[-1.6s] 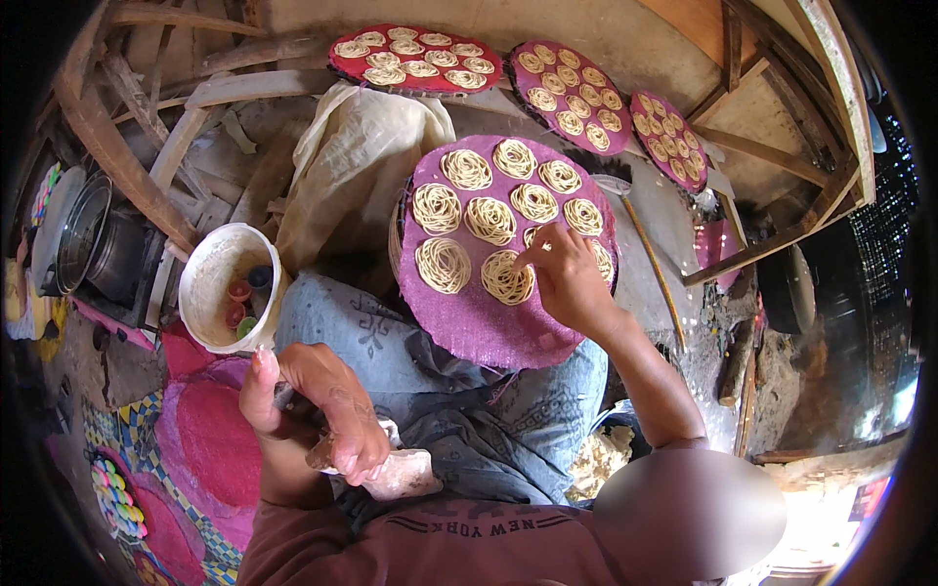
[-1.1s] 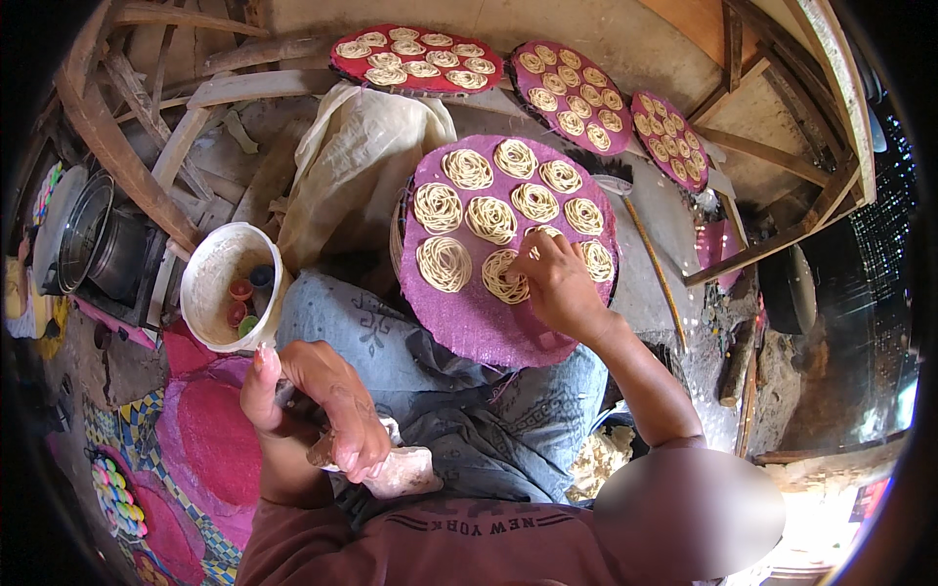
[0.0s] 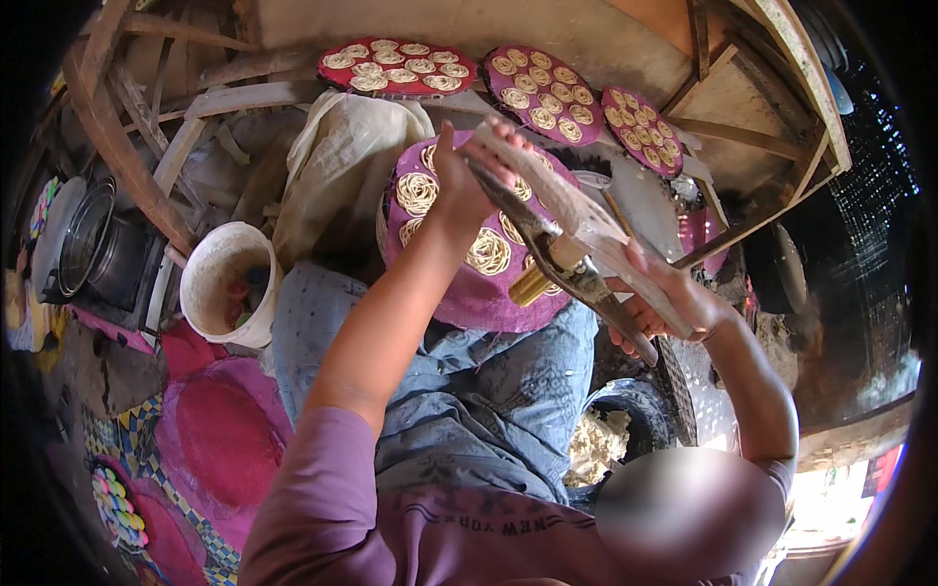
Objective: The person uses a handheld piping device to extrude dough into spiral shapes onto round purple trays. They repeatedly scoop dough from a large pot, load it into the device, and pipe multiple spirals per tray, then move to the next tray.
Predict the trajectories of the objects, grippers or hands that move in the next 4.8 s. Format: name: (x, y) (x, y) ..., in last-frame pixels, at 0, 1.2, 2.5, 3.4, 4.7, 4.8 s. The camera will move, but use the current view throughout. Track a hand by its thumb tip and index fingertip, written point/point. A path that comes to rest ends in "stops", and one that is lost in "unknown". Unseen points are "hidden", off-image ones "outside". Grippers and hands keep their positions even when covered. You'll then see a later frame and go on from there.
dark wooden press handle with brass barrel: (554, 258) (564, 271) (466, 253) (483, 267) (712, 252) (714, 249)
pale wooden press plunger: (582, 223) (585, 239) (482, 211) (499, 229) (722, 273) (725, 270)
left hand: (445, 112)/(487, 119) (449, 114)/(477, 128) (322, 119)/(357, 123) (353, 127)/(369, 143) (276, 448)/(241, 446) (293, 460)/(258, 453)
right hand: (640, 244)/(604, 291) (652, 243)/(594, 288) (556, 228)/(542, 282) (579, 218)/(551, 286) (692, 315)/(664, 253) (695, 315)/(669, 246)

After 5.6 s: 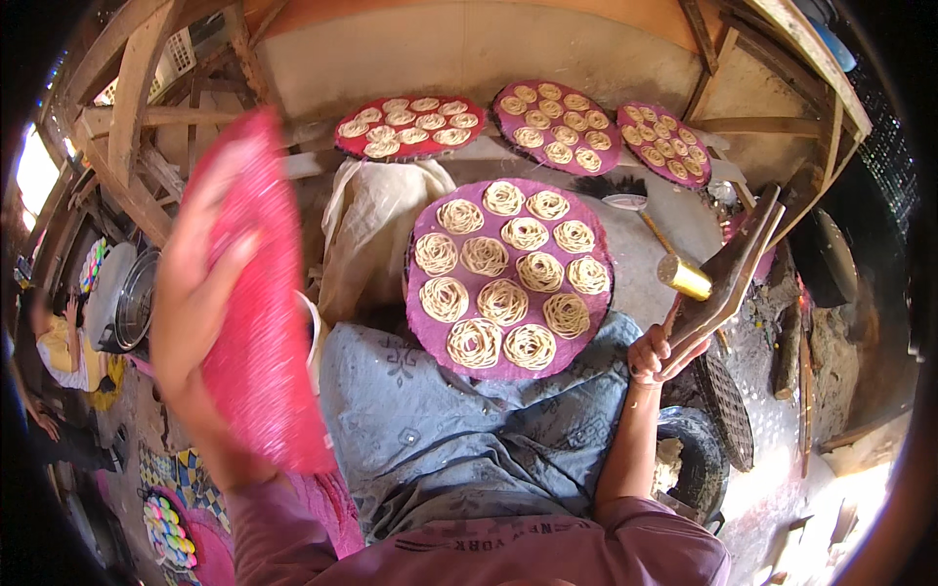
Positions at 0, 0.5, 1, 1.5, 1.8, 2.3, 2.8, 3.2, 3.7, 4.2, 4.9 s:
dark wooden press handle with brass barrel: (714, 286) (748, 316) (751, 310) (634, 258) (485, 188) (445, 189) (451, 193) (467, 183) (469, 178) (476, 169) (391, 393)
pale wooden press plunger: (743, 281) (778, 321) (780, 307) (668, 220) (519, 160) (469, 172) (473, 178) (480, 162) (484, 159) (493, 149) (477, 421)
round red mesh mat: (256, 308) (538, 218) (512, 265) stops
left hand: (249, 234)/(236, 149) (467, 122)/(454, 73) (443, 248)/(435, 215) (419, 141)/(407, 106) (347, 54)/(391, 77) (331, 115)/(349, 129) (335, 121)/(353, 136) (370, 121)/(418, 130) (433, 158)/(454, 181) (434, 199)/(430, 188) (489, 429)/(521, 406)
right hand: (705, 345)/(676, 295) (728, 368)/(710, 315) (730, 367)/(710, 313) (692, 317)/(628, 293) (572, 168)/(539, 224) (482, 150)/(488, 192) (489, 154)/(514, 208) (517, 154)/(526, 198) (515, 153)/(523, 201) (533, 152)/(527, 196) (540, 417)/(545, 402)

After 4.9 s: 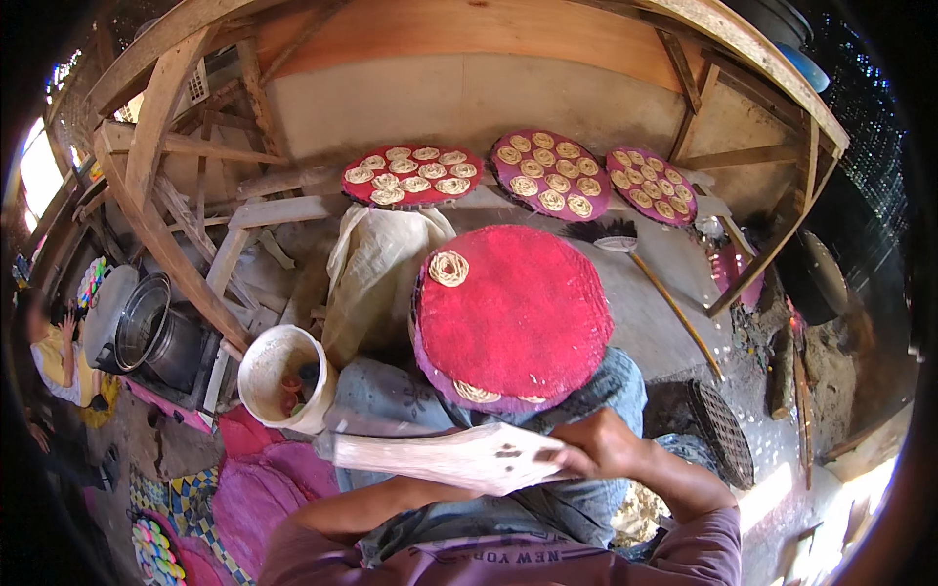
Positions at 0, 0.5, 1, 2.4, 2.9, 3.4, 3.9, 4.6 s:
dark wooden press handle with brass barrel: (403, 434) (668, 497) (630, 426) (739, 366) (726, 303) (728, 329) (749, 420) (736, 422)
pale wooden press plunger: (491, 457) (673, 423) (764, 515) (754, 386) stops
flat dough spatula: (680, 527) (680, 527) hidden hidden (687, 531) (704, 522) (721, 544) (752, 502)
scoop of pale dough: hidden hidden hidden (668, 481) (699, 491) (730, 479) (751, 486) (752, 470)
left hand: (498, 466)/(529, 443) (641, 499)/(636, 496) (639, 458)/(649, 441) (747, 398)/(755, 374) (735, 324)/(726, 315) (734, 343)/(727, 338) (754, 421)/(757, 406) (735, 433)/(748, 420)
right hand: (551, 451)/(553, 437) (671, 450)/(688, 400) (792, 489)/(790, 481) (650, 496)/(650, 501) (696, 538)/(682, 546) (712, 528)/(699, 532) (728, 553)/(712, 543) (752, 527)/(761, 505)

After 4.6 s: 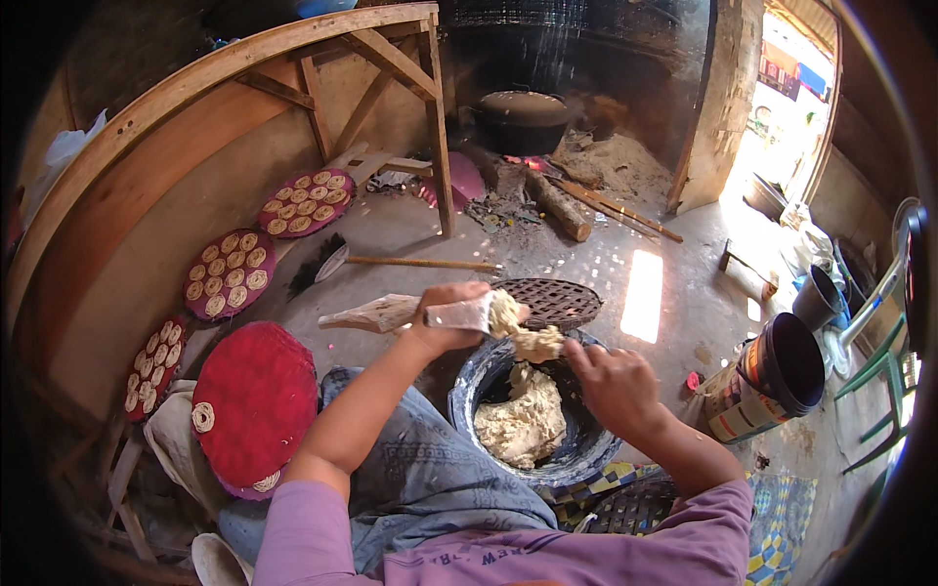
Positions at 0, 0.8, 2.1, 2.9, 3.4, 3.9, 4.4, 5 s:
dark wooden press handle with brass barrel: (476, 312) (474, 305) (467, 284) (369, 239) (245, 335) (302, 436) (251, 452) (201, 353)
pale wooden press plunger: (384, 312) (384, 312) (384, 312) (385, 360) (386, 389) (241, 391) (250, 387) (180, 325)
flat dough spatula: (561, 349) (581, 331) (529, 332) (542, 430) (517, 439) (472, 452) (472, 452) hidden
scoop of pale dough: (525, 331) (547, 323) (500, 290) (373, 239) (247, 335) hidden hidden hidden
left hand: (487, 319)/(485, 299) (486, 301)/(470, 287) (490, 276)/(476, 260) (403, 249)/(385, 225) (279, 326)/(273, 313) (343, 442)/(332, 413) (247, 470)/(203, 395) (134, 355)/(141, 329)
right hand: (588, 365)/(572, 343) (613, 344)/(597, 322) (538, 361)/(534, 327) (544, 428)/(551, 429) (423, 340)/(359, 393) (303, 437)/(263, 351) (289, 380)/(319, 454) (193, 306)/(234, 336)

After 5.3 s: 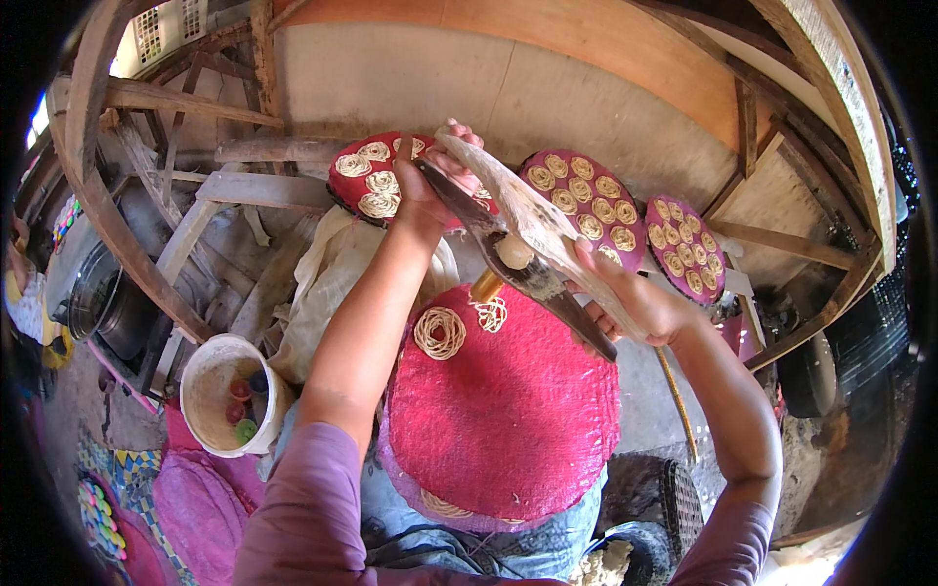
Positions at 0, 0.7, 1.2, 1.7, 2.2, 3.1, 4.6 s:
dark wooden press handle with brass barrel: (510, 261) (527, 287) (567, 277) (575, 264) (560, 278) (617, 321) (625, 380)
pale wooden press plunger: (539, 224) (548, 250) (586, 244) (587, 233) (570, 252) (630, 288) (641, 350)
left hand: (404, 129)/(451, 126) (427, 153)/(466, 160) (464, 157)/(506, 159) (464, 143)/(511, 145) (468, 161)/(495, 171) (521, 191)/(554, 201) (554, 237)/(568, 248)
right hand: (591, 241)/(565, 293) (590, 279)/(588, 300) (630, 264)/(607, 310) (637, 263)/(619, 287) (612, 274)/(607, 320) (681, 310)/(673, 364) (688, 370)/(675, 425)

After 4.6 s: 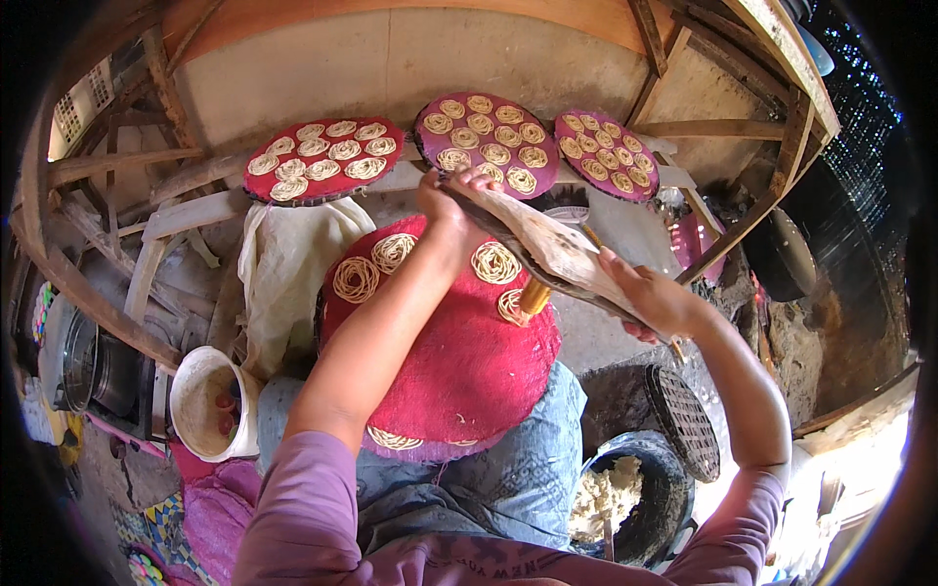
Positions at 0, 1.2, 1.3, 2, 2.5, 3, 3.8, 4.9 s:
dark wooden press handle with brass barrel: (542, 278) (203, 349) (161, 357) (144, 403) (145, 402) (146, 405) (214, 433) (671, 556)
pale wooden press plunger: (560, 249) (310, 291) (212, 396) (218, 413) (218, 412) (221, 414) (237, 481) (700, 569)
left hand: (439, 165)/(453, 172) (81, 167)/(108, 216) unknown
right hand: (601, 251)/(615, 315) (521, 234)/(516, 240) (500, 230)/(488, 219) (472, 230)/(448, 221) (490, 228)/(466, 219) (502, 240)/(484, 240) (404, 484)/(380, 443) (690, 554)/(722, 537)

